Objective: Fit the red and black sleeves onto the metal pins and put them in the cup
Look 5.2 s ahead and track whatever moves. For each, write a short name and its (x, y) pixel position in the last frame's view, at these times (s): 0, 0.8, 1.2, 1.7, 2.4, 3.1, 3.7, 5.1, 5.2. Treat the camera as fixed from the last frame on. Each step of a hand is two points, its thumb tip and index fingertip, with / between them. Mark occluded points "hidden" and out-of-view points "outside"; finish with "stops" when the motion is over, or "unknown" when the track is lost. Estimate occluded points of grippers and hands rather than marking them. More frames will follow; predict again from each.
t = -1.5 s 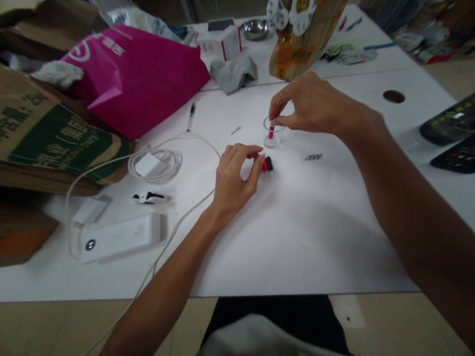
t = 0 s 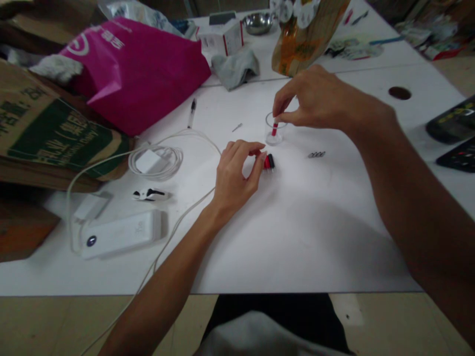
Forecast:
black sleeve: hidden hidden hidden (258, 162) (258, 162) (252, 147) (246, 135) (283, 162) (282, 163)
metal pin: (310, 155) (310, 155) (310, 155) (310, 155) (310, 155) (310, 155) (313, 153) (299, 158) (298, 159)
left hand: (265, 154)/(266, 151) (266, 155)/(266, 151) (265, 155)/(266, 151) (269, 167)/(260, 147) (267, 180)/(261, 157) (260, 161)/(251, 139) (260, 146)/(242, 124) (275, 169)/(285, 160) (274, 169)/(285, 160)
right hand: (280, 119)/(279, 122) (275, 122)/(275, 124) (278, 119)/(276, 118) (288, 81)/(284, 79) (300, 65)/(294, 70) (317, 125)/(319, 115) (310, 157)/(309, 153) (298, 163)/(296, 160) (298, 164)/(297, 161)

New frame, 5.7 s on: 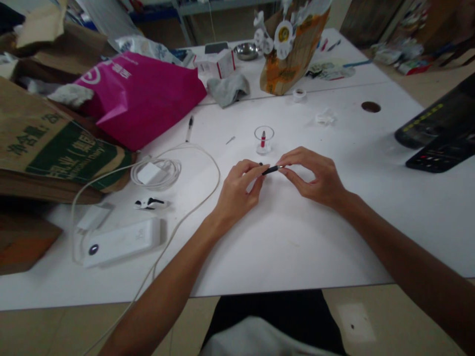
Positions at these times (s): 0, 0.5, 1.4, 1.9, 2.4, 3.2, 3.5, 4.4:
black sleeve: (270, 170) (271, 170) (272, 168) (271, 168) (271, 167) (274, 169) (273, 169) (252, 115)
left hand: (262, 176)/(272, 167) (262, 175)/(272, 165) (262, 174)/(270, 165) (261, 173)/(269, 165) (262, 174)/(271, 164) (263, 175)/(275, 165) (262, 175)/(275, 165) (244, 153)/(240, 146)
right hand: (282, 172)/(277, 169) (281, 173)/(276, 170) (281, 171)/(280, 170) (281, 170)/(281, 171) (283, 170)/(281, 169) (284, 166)/(288, 176) (283, 163)/(287, 176) (249, 114)/(252, 116)

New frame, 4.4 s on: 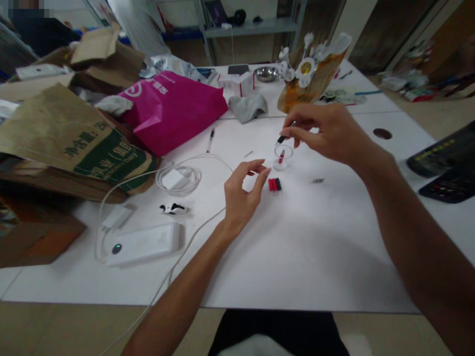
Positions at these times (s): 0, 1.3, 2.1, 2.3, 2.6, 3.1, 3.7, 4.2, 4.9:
black sleeve: (282, 138) (288, 149) (290, 145) (284, 148) (284, 148) (282, 149) (281, 153) stops
left hand: (271, 171)/(267, 163) (281, 181)/(282, 178) (278, 180)/(279, 178) (279, 181)/(281, 179) (278, 181)/(281, 179) (280, 184)/(283, 182) (281, 185)/(283, 183) stops
right hand: (279, 137)/(281, 139) (271, 157)/(278, 157) (273, 154)/(277, 154) (278, 153)/(279, 156) (275, 155)/(280, 154) (283, 153)/(279, 154) (281, 151)/(280, 154) (280, 151)/(280, 153) (276, 150)/(278, 150)

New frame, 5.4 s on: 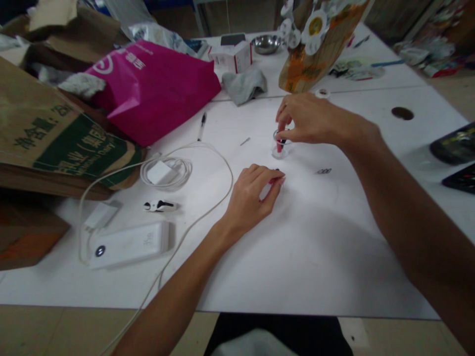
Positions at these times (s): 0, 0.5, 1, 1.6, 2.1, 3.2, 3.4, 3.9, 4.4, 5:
red sleeve with metal pin fitted: (280, 135) (281, 117) (295, 118) (299, 126) (286, 123) (287, 117) (298, 114) (307, 104) (295, 119) (298, 118)
black sleeve: (284, 140) (284, 140) (284, 140) (279, 147) (280, 145) (260, 150) (262, 149) (284, 131) (278, 144) (279, 142)
metal pin: hidden (277, 146) (277, 146) (275, 138) (278, 135) (269, 138) (266, 140) (273, 138) (278, 137) (280, 136)
left hand: (283, 180)/(286, 180) (282, 181)/(285, 180) (282, 181)/(285, 180) (283, 183)/(287, 182) (284, 183)/(287, 183) (266, 158)/(264, 157) (264, 158)/(263, 156) (267, 160)/(267, 158) (270, 162)/(270, 162) (271, 165)/(271, 163)

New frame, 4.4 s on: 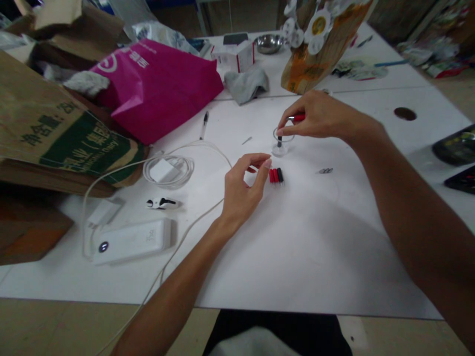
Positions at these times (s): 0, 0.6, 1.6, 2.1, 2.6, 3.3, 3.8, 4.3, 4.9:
red sleeve with metal pin fitted: (298, 118) (300, 117) (300, 117) (285, 126) (263, 140) (261, 143) (266, 146) (276, 122) (282, 126)
left hand: (272, 161)/(272, 160) (273, 163)/(273, 162) (273, 163)/(273, 162) (271, 163)/(272, 162) (263, 152)/(261, 153) (267, 153)/(261, 153) (269, 156)/(264, 156) stops
right hand: (272, 135)/(277, 132) (277, 134)/(283, 133) (278, 139)/(285, 133) (286, 79)/(286, 109) (242, 132)/(261, 128) (270, 132)/(274, 128) (274, 138)/(274, 140) (280, 114)/(285, 107) (283, 118)/(286, 118)

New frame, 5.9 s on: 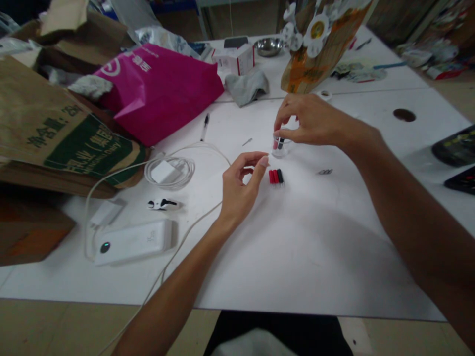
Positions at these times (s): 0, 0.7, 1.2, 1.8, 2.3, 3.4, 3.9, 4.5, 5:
red sleeve: (272, 177) (272, 177) (272, 177) (272, 177) (272, 177) (285, 175) (288, 176) (290, 178) (292, 178)
metal pin: (321, 172) (321, 172) (321, 172) (321, 172) (321, 172) (302, 176) stops
left hand: (268, 157)/(268, 157) (269, 157)/(269, 158) (269, 157)/(268, 158) (284, 185)/(272, 165) (282, 192)/(276, 170) (287, 180)/(290, 173) (292, 182)/(294, 173) (293, 183)/(296, 175) (296, 183)/(297, 175)
right hand: (272, 139)/(275, 135) (271, 140)/(274, 135) (272, 138)/(278, 134) (316, 113)/(325, 107) (320, 177)/(321, 173) (304, 181)/(303, 177) (301, 180)/(304, 178) stops

